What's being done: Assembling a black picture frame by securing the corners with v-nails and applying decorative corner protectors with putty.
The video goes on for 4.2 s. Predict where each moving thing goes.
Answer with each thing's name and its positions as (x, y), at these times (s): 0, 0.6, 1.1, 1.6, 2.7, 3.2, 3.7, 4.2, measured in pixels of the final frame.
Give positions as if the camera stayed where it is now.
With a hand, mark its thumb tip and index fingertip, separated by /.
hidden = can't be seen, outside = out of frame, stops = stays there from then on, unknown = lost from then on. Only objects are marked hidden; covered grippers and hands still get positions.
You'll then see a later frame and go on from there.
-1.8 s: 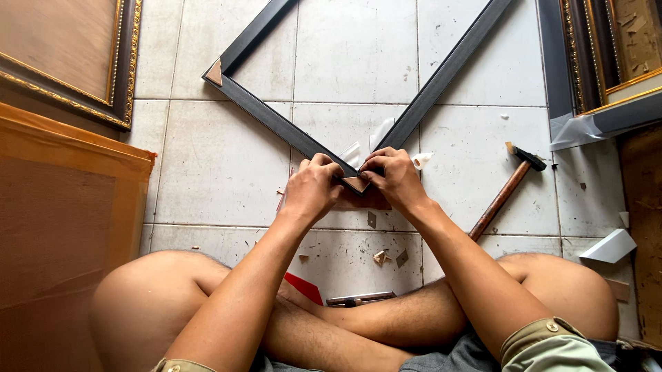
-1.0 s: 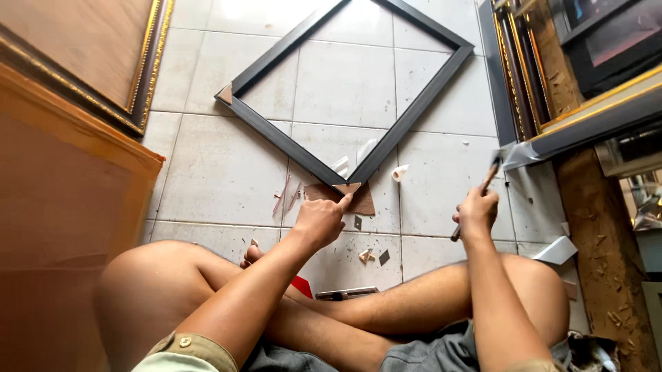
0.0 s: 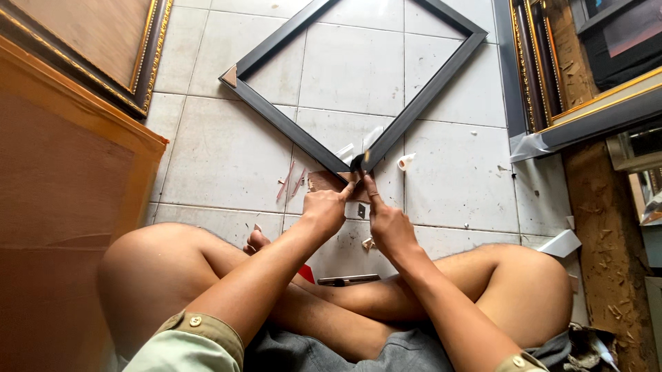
hammer with wooden handle: (367, 184) (365, 181) (368, 181) (366, 183) (460, 186) (454, 188) stops
small clear plastic bag of nails: (291, 183) (291, 183) (291, 183) (291, 183) (304, 185) (307, 159) (344, 173) (347, 181)
left hand: (341, 214)/(351, 185) (341, 215)/(350, 186) (342, 218)/(351, 186) (343, 219)/(351, 186) (298, 182)/(302, 182) (302, 163)/(305, 161) (338, 169)/(340, 169) (348, 172)/(349, 173)
right hand: (373, 202)/(371, 175) (371, 205)/(363, 174) (374, 206)/(368, 173) (375, 208)/(364, 179) (440, 192)/(459, 173) (357, 193)/(349, 190) (362, 168)/(358, 163) (349, 171)/(351, 166)

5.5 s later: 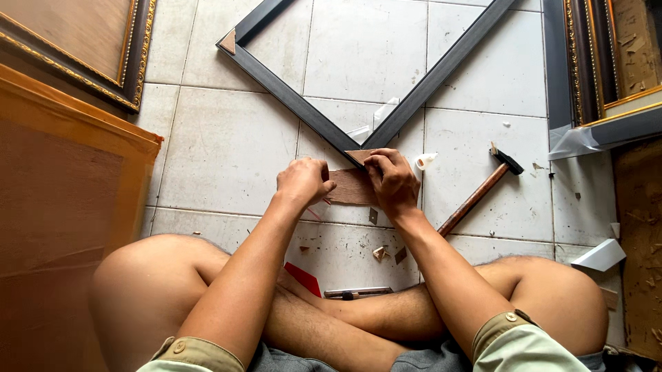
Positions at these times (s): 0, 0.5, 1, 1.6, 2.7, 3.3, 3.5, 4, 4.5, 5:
hammer with wooden handle: (480, 191) (480, 191) (480, 191) (490, 178) (378, 188) (379, 189) (378, 189) (380, 187) (381, 189) (383, 185)
small clear plastic bag of nails: (319, 207) (318, 207) (322, 206) (288, 199) stops
left hand: (331, 183)/(325, 178) (332, 183)/(325, 178) (333, 181)/(326, 175) (335, 193)/(351, 159) (340, 196)/(352, 159) stops
right hand: (367, 165)/(368, 163) (369, 165)/(367, 163) (415, 152)/(416, 152) (471, 191)/(498, 166) (379, 204)/(374, 174) (378, 204)/(372, 173) (378, 205)/(372, 176) (379, 203)/(374, 172) (380, 206)/(375, 173) (383, 201)/(378, 167)

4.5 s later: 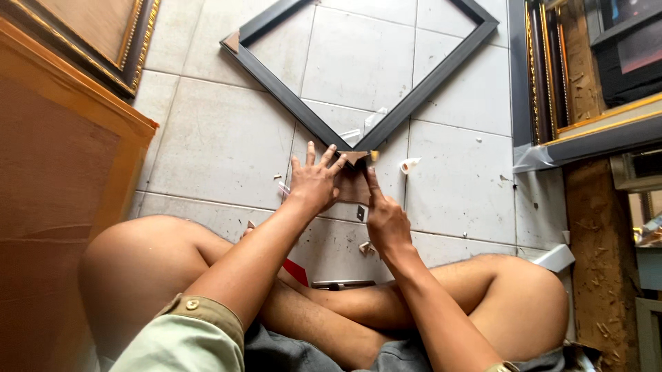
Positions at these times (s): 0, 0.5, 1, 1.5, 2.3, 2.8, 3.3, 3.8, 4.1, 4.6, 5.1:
hammer with wooden handle: (371, 184) (374, 179) (371, 180) (373, 176) (380, 177) (372, 182) (372, 181) (377, 177) (386, 174) (456, 207) (485, 211)
left hand: (332, 192)/(345, 158) (332, 190)/(345, 156) (331, 190)/(344, 156) (333, 189)/(346, 155) (332, 190)/(346, 157) (331, 192)/(344, 158) (332, 192)/(345, 158) (360, 169)/(354, 151) (316, 174)/(316, 177) (328, 190)/(349, 165) (342, 191)/(322, 187)
right hand: (371, 197)/(368, 167) (375, 192)/(371, 162) (372, 197)/(367, 167) (373, 190)/(370, 158) (381, 192)/(389, 163) (370, 193)/(367, 162) (371, 187)/(369, 158) (374, 190)/(379, 158) (382, 182)/(388, 153) (454, 195)/(460, 193) (420, 164)/(433, 147)

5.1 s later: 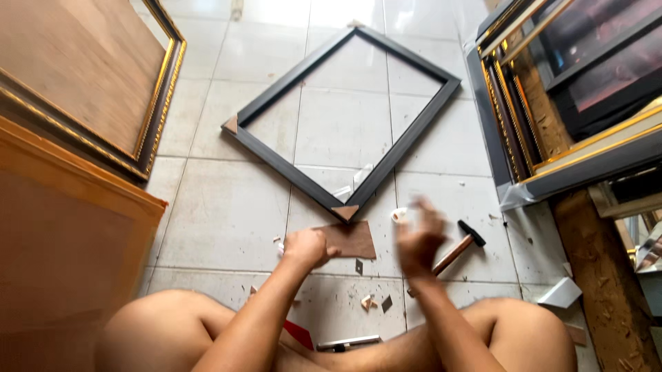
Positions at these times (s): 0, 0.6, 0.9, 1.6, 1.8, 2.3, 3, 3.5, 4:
black picture frame: (344, 117) (337, 96) outside (404, 47) (402, 33) (427, 32) (498, 19) (660, 49) (645, 66)
left hand: (337, 250)/(319, 248) (326, 225)/(318, 222) (337, 190)/(341, 193) (270, 147)/(278, 174) (228, 140)/(242, 163) (231, 145)/(246, 171) (305, 112)/(318, 148) (655, 211)/(635, 179) (638, 202)/(610, 151)
right hand: (404, 218)/(413, 202) (302, 176)/(323, 164) (426, 65)/(416, 61) (660, 230)/(611, 244) (657, 204)/(572, 180) (559, 165)/(526, 165) outside/(648, 151) outside outside

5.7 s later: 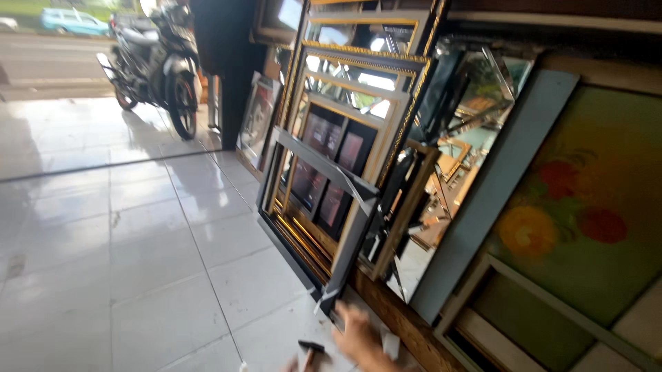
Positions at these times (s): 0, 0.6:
left hand: (315, 352)/(295, 335) (287, 283)/(271, 249)
right hand: (337, 316)/(340, 293) (350, 262)/(349, 248)

